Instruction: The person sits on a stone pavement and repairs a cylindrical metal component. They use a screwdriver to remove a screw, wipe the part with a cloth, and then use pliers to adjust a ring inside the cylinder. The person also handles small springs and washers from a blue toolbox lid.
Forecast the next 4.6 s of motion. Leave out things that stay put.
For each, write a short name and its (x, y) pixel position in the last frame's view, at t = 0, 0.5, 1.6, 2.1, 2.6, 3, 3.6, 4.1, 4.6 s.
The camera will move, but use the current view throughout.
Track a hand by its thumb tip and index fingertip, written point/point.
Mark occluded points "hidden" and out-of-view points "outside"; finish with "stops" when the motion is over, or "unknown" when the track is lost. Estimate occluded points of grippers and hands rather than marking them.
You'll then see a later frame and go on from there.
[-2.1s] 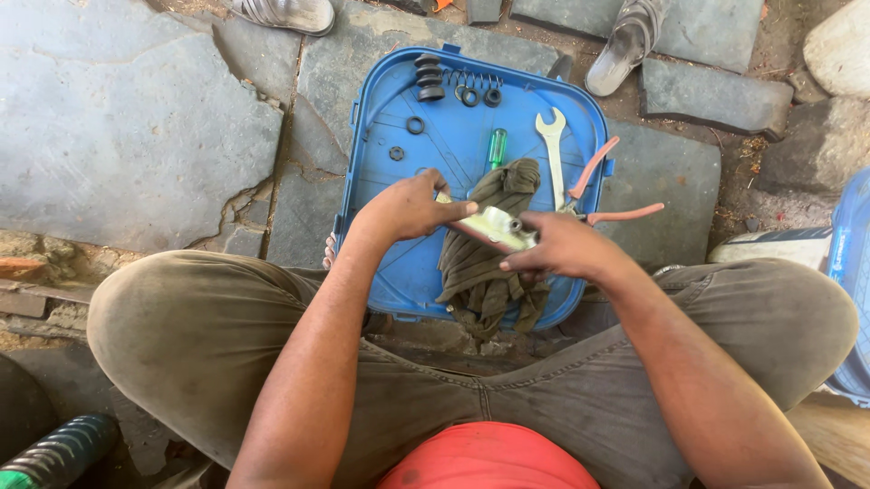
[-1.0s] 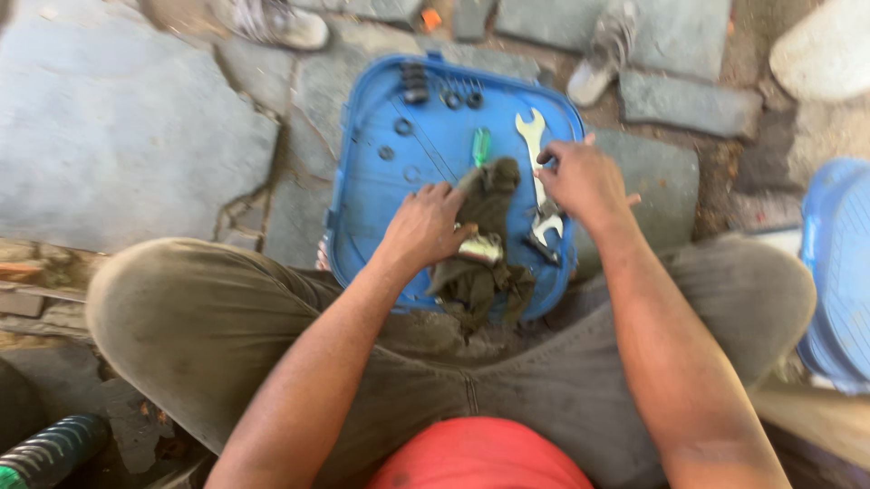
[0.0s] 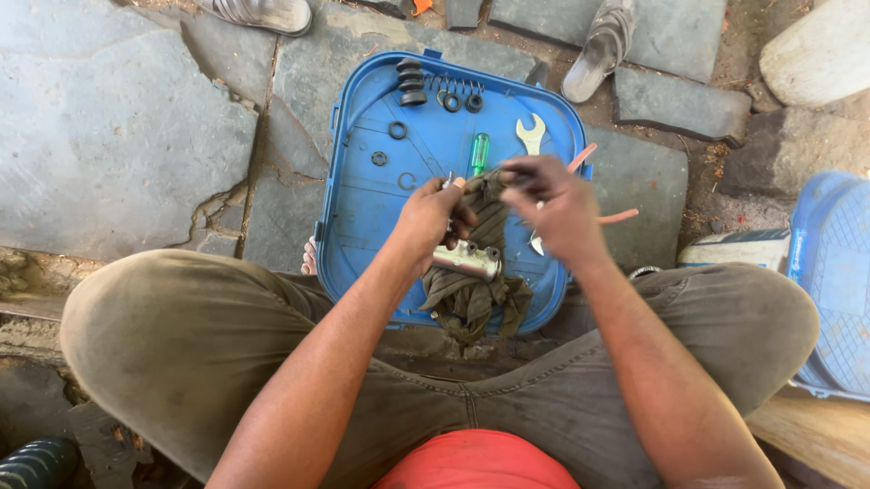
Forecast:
black piston rod with metal tip: (518, 178) (507, 173) (476, 206) (472, 211) (461, 219) (465, 211) (467, 202) (471, 202) (475, 196)
left hand: (461, 181)/(469, 191) (466, 197)/(459, 184) (463, 218)/(466, 202) (460, 182)/(456, 155) (457, 179)/(454, 157) (457, 164)/(457, 163) (455, 173)/(463, 163) (462, 175)/(466, 162) (466, 177)/(470, 173)
right hand: (503, 201)/(502, 176) (498, 183)/(503, 170) (487, 211)/(481, 201) (478, 222)/(480, 209) (469, 229)/(471, 218) (476, 221)/(478, 213) (477, 211)/(479, 201) (483, 207)/(483, 201) (488, 205)/(486, 200)

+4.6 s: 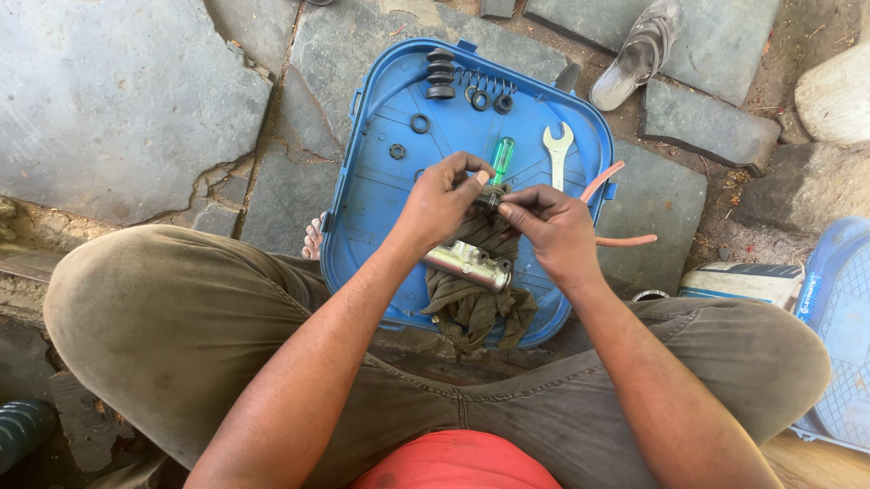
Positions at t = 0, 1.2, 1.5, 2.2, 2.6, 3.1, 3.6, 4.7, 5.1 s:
left hand: (484, 177)/(488, 174) (489, 187)/(491, 168) (491, 184)/(490, 187) (485, 205)/(493, 183) (483, 199)/(487, 178) (485, 187)/(486, 177) (487, 187)/(490, 169) (492, 193)/(500, 167) (497, 210)/(507, 171)
right hand: (504, 209)/(502, 204) (507, 208)/(508, 198) (510, 207)/(511, 197) (517, 204)/(514, 198) (501, 217)/(506, 200) (503, 211)/(502, 197) (502, 210)/(501, 196) (513, 207)/(510, 192) (519, 200)/(515, 198)

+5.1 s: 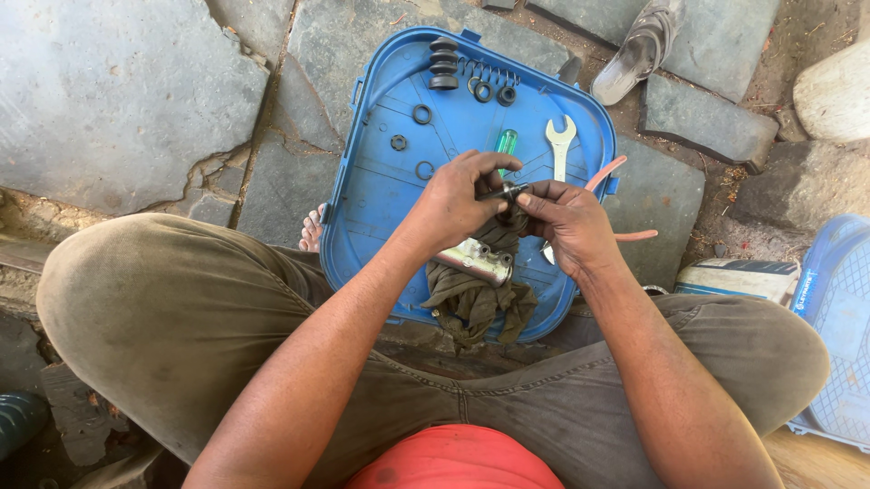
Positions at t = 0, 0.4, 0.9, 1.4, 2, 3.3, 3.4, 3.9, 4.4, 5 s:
silver metal cylinder body: (468, 261) (468, 261) (468, 261) (468, 261) (468, 261) (468, 261) (468, 261) (467, 244) (471, 201) (472, 190)
black piston rod with metal tip: (510, 194) (506, 183) (496, 179) (495, 181) (499, 185) (527, 175) (554, 152) (632, 131) (618, 154) (585, 168)
left hand: (503, 206)/(514, 167) (493, 184)/(494, 162) (493, 175)/(481, 165) (494, 170)/(484, 156) (504, 177)/(503, 158) (500, 177)/(487, 157) (507, 205)/(502, 185) (493, 266)/(500, 249) (490, 230)/(472, 190) (499, 215)/(474, 173)
right hand: (526, 197)/(520, 194) (534, 190)/(532, 176) (497, 217)/(501, 193) (501, 214)/(506, 186) (500, 218)/(507, 196) (526, 190)/(525, 171) (554, 173)/(553, 157) (652, 151)/(635, 139) (631, 164)/(612, 154) (583, 176)/(577, 161)

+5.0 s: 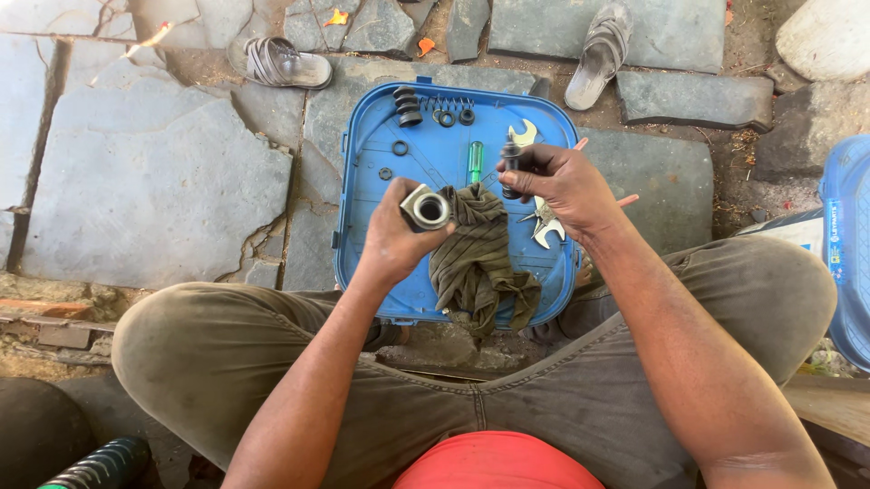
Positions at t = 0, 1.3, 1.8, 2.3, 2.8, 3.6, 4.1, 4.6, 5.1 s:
silver metal cylinder body: (426, 211) (487, 215) (471, 222) (468, 216) (503, 155) (533, 201) (534, 198) (519, 183) (505, 207)
black piston rod with metal tip: (511, 170) hidden hidden hidden hidden hidden hidden hidden (582, 141)
left hand: (451, 225)/(423, 198) (463, 197)/(481, 190) (421, 187)/(450, 187) (429, 173)/(447, 175) (438, 165)/(461, 161) (491, 203)/(483, 188) (501, 202)/(501, 199) (489, 190)/(504, 159) (484, 214)/(498, 188)
right hand: (508, 177)/(505, 167) (481, 236)/(480, 200) (462, 231)/(452, 188) (461, 217)/(448, 179) (477, 196)/(482, 174) (510, 242)/(494, 182) (528, 211)/(512, 174) (530, 191)/(514, 158) (562, 148)/(550, 116)

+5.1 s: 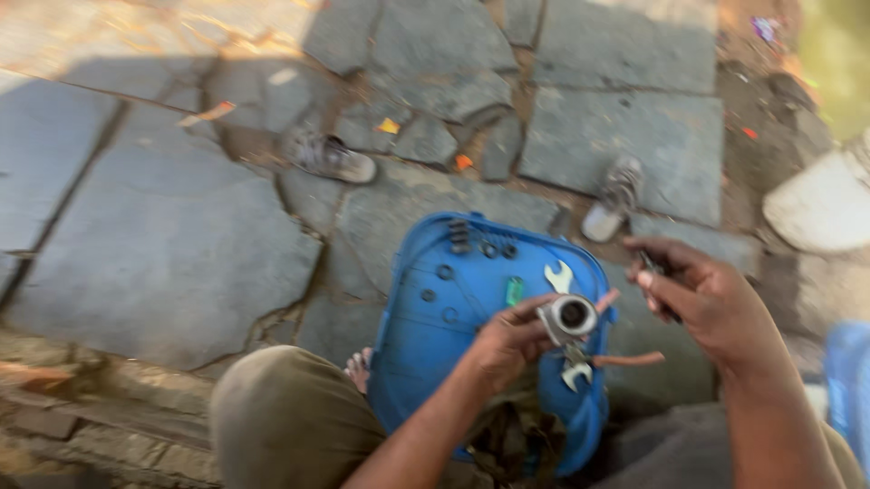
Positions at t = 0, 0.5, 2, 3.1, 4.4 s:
black piston rod with metal tip: (657, 281) (594, 315) (588, 312) (591, 306) (583, 315)
right hand: (639, 284)/(626, 255) (600, 333)/(614, 302) (591, 322)/(591, 267) (582, 331)/(570, 292) (570, 343)/(560, 292)

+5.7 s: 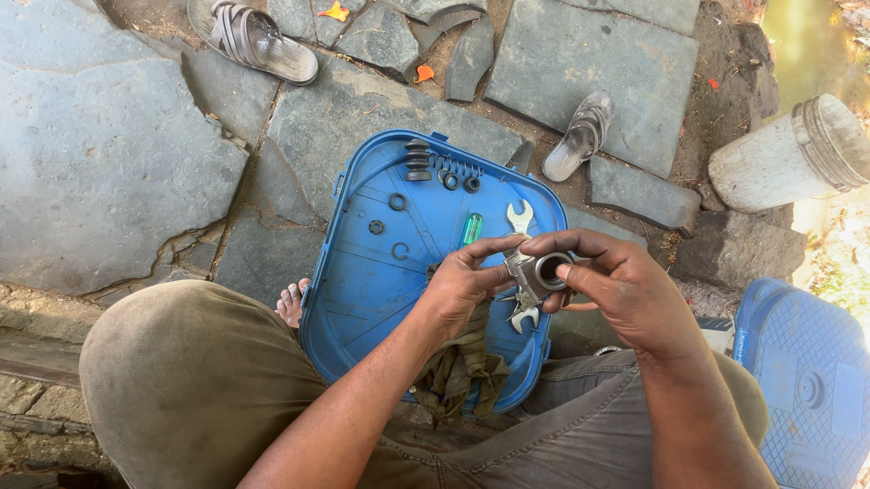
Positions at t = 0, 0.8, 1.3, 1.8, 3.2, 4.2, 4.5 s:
silver metal cylinder body: (538, 272) (478, 231) (506, 232) (596, 251) (574, 225) (437, 196) (439, 195)
black piston rod with metal tip: hidden (480, 282) hidden hidden hidden (488, 261) (496, 259)
left hand: (515, 267)/(521, 241) (471, 222)/(469, 201) (445, 201)/(495, 194) (435, 191)/(530, 185) (459, 201)/(542, 202) (412, 163)/(434, 170) (410, 161)/(434, 160)
right hand: (558, 272)/(534, 251) (496, 276)/(496, 242) (503, 236)/(490, 231) (534, 279)/(557, 242) (560, 235)/(555, 211) (494, 267)/(484, 274) (502, 252)/(487, 268)

